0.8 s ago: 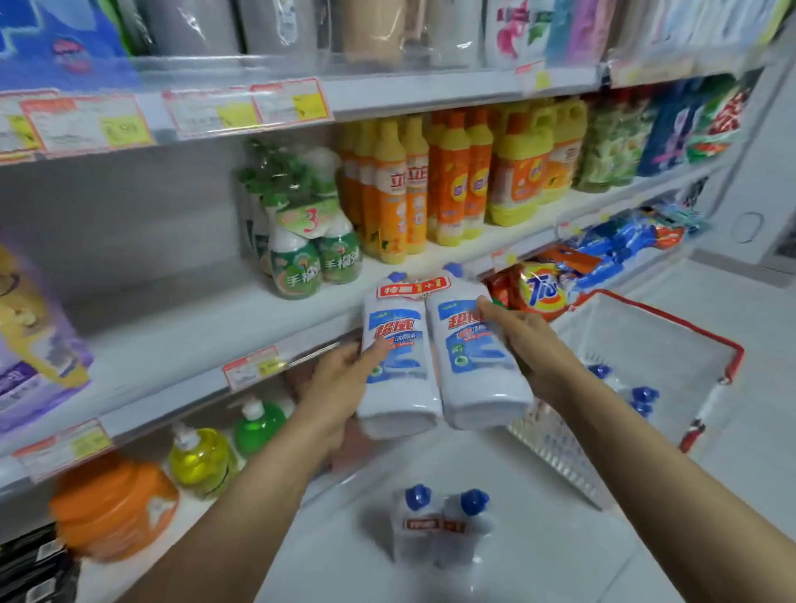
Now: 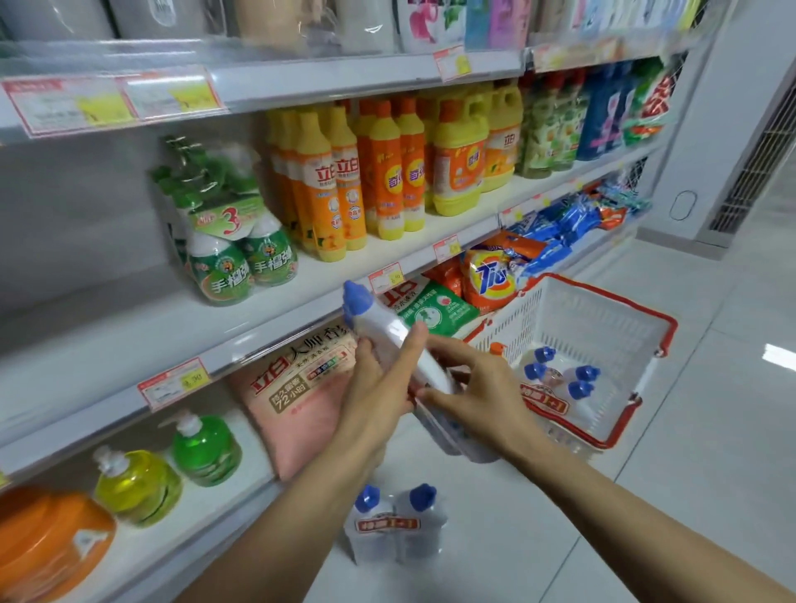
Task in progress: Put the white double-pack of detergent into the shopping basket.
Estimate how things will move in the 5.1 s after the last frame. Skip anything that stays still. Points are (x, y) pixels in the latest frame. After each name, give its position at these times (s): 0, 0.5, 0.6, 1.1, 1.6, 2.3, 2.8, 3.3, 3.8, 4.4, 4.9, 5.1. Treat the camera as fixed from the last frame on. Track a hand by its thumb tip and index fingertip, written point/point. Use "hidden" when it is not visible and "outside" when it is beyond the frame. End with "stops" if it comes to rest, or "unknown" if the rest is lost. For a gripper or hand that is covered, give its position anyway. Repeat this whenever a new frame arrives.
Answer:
white double-pack of detergent: (417, 373) (417, 399) (418, 405) (383, 410) (346, 382) (135, 289) (117, 284) (122, 271) (80, 244) stops
white double-pack of detergent: (396, 526) (396, 526) (396, 526) (396, 526) (396, 526) (396, 526) (396, 526) (396, 526) (396, 526) (387, 514) (263, 371) (131, 288)
left hand: (418, 323)/(398, 328) (380, 365)/(382, 351) (375, 371)/(381, 357) (407, 389)/(374, 337) (295, 384)/(299, 360) (44, 317)/outside (38, 282)/(11, 286) (52, 263)/(9, 268) (272, 384)/(275, 362) (360, 513)/(364, 485) (255, 422)/(231, 389) (120, 352)/(75, 325)
right hand: (415, 391)/(412, 333) (440, 366)/(441, 357) (441, 370)/(446, 375) (349, 337)/(390, 308) (336, 297)/(326, 277) (111, 283)/(125, 231) (82, 269)/(100, 183) (88, 254)/(118, 178) (304, 370)/(299, 356) (408, 499)/(409, 481) (280, 319)/(288, 304) (176, 252)/(178, 218)

